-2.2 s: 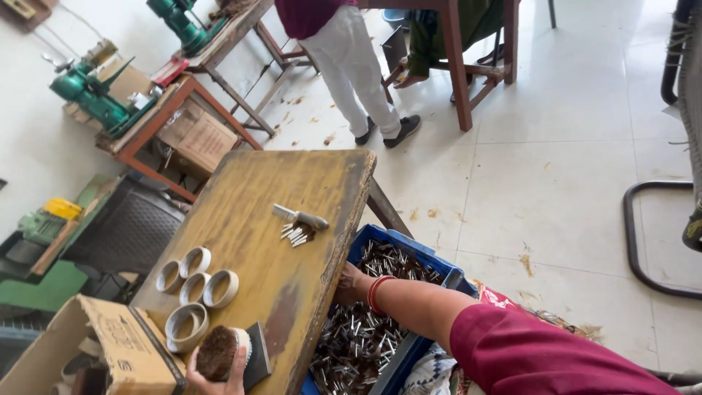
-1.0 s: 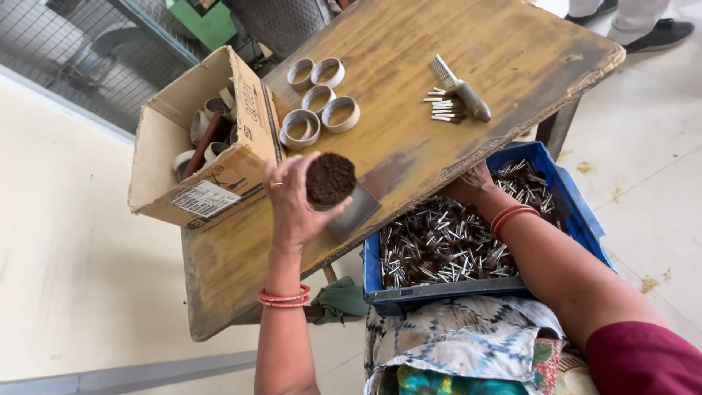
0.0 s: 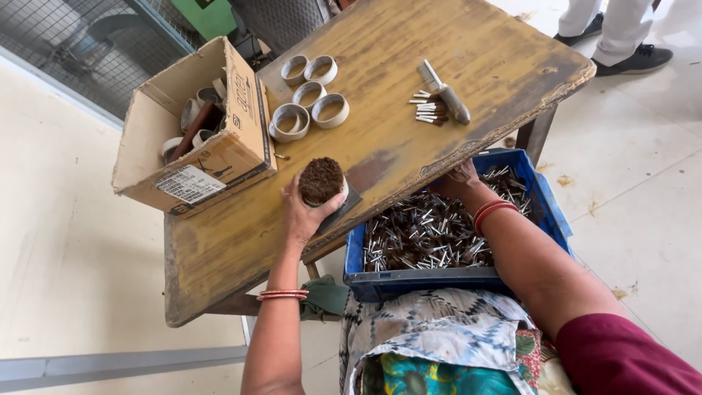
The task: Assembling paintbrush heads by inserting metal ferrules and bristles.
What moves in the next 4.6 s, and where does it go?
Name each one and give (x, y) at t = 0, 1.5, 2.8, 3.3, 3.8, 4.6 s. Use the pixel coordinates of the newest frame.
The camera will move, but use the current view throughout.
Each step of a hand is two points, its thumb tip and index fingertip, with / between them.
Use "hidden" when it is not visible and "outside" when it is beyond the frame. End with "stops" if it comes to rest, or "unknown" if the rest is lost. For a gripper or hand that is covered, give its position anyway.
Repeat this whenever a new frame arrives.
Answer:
left hand: (341, 196)/(310, 165) (288, 192)/(266, 183) (221, 210)/(254, 212) (260, 210)/(268, 231) (258, 211)/(266, 228) (259, 208)/(267, 224)
right hand: (428, 178)/(431, 161) (426, 206)/(416, 174) (431, 197)/(424, 164) (432, 183)/(435, 161) (439, 193)/(439, 157) (440, 192)/(442, 154)

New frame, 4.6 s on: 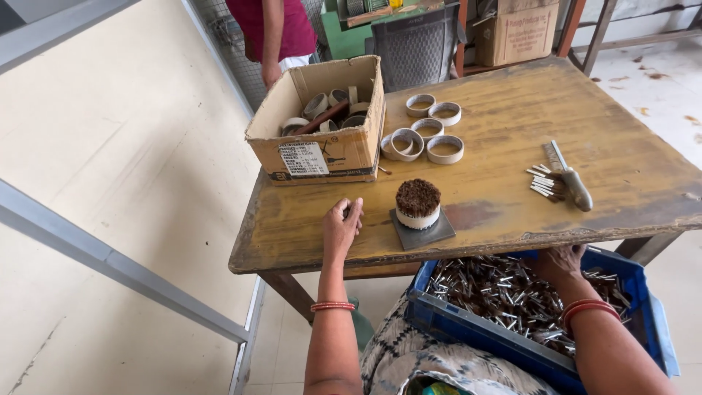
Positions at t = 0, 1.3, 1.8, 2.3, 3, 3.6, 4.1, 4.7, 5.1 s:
brown bristle bundle packed in a white ring: (418, 204) (418, 204) (418, 204) (418, 204) (417, 206) (412, 207) (408, 203) (378, 178) (411, 206)
left hand: (362, 200)/(361, 218) (361, 200)/(360, 216) (360, 200)/(360, 215) (383, 203)/(364, 183) (428, 227)/(403, 190) (432, 230)/(405, 176) (431, 223)/(400, 188) (428, 210)/(393, 169) (427, 223)/(400, 189)
right hand: (519, 262)/(536, 227) (518, 260)/(532, 228) (519, 243)/(530, 211) (502, 259)/(511, 231) (499, 266)/(511, 232) (515, 252)/(517, 236) (518, 247)/(520, 230) (522, 255)/(527, 233) (509, 255)/(516, 228)

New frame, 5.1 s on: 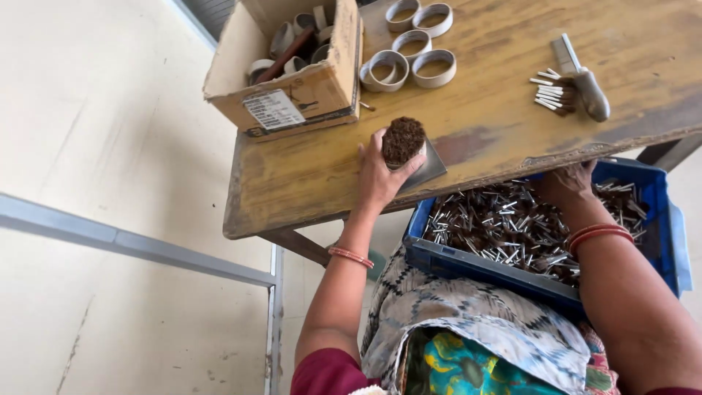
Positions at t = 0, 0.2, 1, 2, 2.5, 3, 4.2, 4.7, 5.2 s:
brown bristle bundle packed in a white ring: (404, 144) (404, 161) (419, 143) hidden hidden hidden (419, 170) (412, 171) (415, 158)
right hand: (523, 178)/(532, 146) (527, 184)/(535, 156) (535, 180)/(548, 143) (555, 182)/(565, 159) (556, 185)/(567, 155) (541, 180)/(547, 158) (541, 188)/(550, 155) (534, 187)/(545, 155) (550, 176)/(557, 146)

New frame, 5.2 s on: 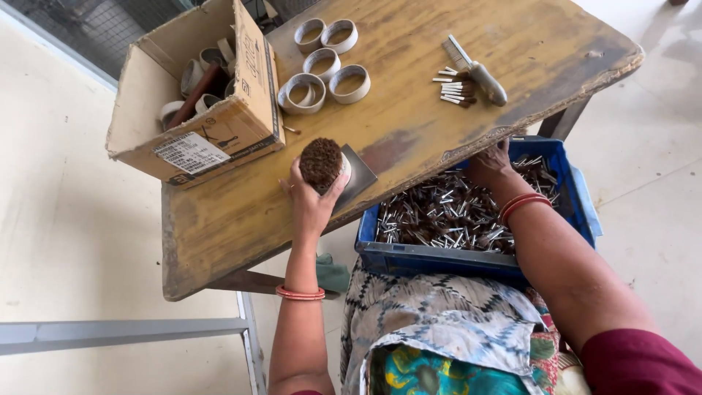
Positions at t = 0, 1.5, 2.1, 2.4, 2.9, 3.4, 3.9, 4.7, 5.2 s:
brown bristle bundle packed in a white ring: (324, 166) (332, 169) (326, 173) (315, 160) (339, 169) (329, 172) (328, 172) (253, 163) (253, 163)
empty white cardboard ring: (350, 84) (350, 84) (350, 84) (350, 84) (350, 84) (350, 84) (350, 84) (369, 87) (412, 127)
left hand: (347, 179)/(302, 149) (357, 187)/(315, 149) (346, 185)/(302, 149) (346, 180)/(314, 140) (358, 189)/(321, 149) (350, 184)/(308, 151) (344, 186)/(300, 155) (377, 106)/(362, 98) (364, 140)/(363, 103)
right hand: (462, 158)/(461, 132) (458, 159)/(457, 126) (457, 162)/(456, 133) (456, 174)/(456, 139) (458, 163)/(456, 137) (451, 173)/(455, 135) (457, 169)/(456, 138) (449, 153)/(447, 139) (430, 190)/(427, 157)

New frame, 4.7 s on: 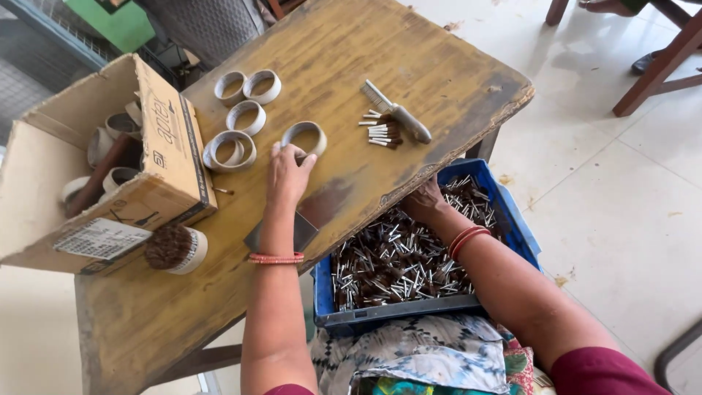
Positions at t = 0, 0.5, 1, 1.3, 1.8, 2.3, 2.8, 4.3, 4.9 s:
empty white cardboard ring: (304, 142) (356, 177) stops
handful of metal ferrules with brown bristles: hidden hidden hidden hidden (412, 248) (414, 221) (404, 222) (404, 228) (406, 235)
left hand: (315, 161)/(298, 154) (306, 205)/(297, 170) (398, 214)/(384, 198) (382, 208)/(373, 197) (414, 278)/(420, 235) (415, 242)/(412, 231) (405, 220)/(410, 221) (405, 219)/(417, 220) (416, 231)/(419, 226)
right hand: (397, 192)/(392, 178) (386, 233)/(376, 199) (417, 214)/(436, 183) (391, 242)/(393, 217) (410, 272)/(414, 244) (423, 246)/(432, 228) (409, 258)/(414, 227) (415, 246)/(410, 236) (423, 227)/(417, 218)

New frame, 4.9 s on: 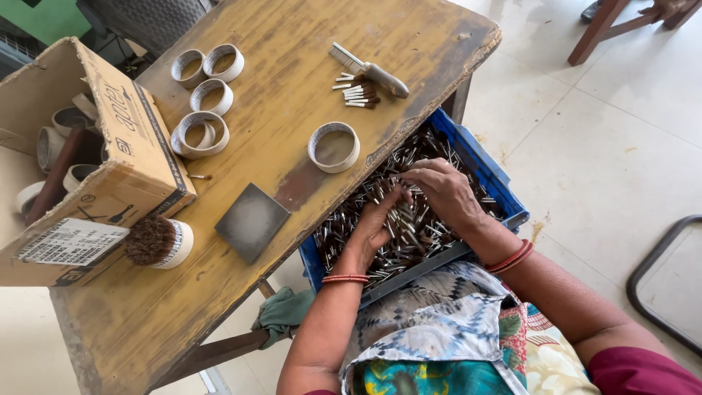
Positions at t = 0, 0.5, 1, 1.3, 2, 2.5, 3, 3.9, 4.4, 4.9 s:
handful of metal ferrules with brown bristles: (393, 197) (381, 196) (379, 193) (384, 197) (383, 194) (383, 193) (390, 199) (387, 197) (384, 213) (390, 208)
left hand: (402, 193)/(404, 188) (404, 206)/(399, 189) (385, 184)/(394, 181) (406, 208)/(401, 193) (404, 206)/(398, 189) (401, 195)/(404, 190) (412, 210)/(404, 195) (398, 197)/(401, 193) (390, 198)/(392, 189) (379, 183)/(391, 189)
right hand: (410, 185)/(403, 177) (396, 202)/(385, 187) (393, 209)/(386, 197) (395, 200)/(388, 189) (398, 204)/(390, 191) (399, 200)/(396, 190) (399, 210)/(390, 202) (401, 203)/(398, 193) (389, 234)/(374, 188) (406, 216)/(393, 200)

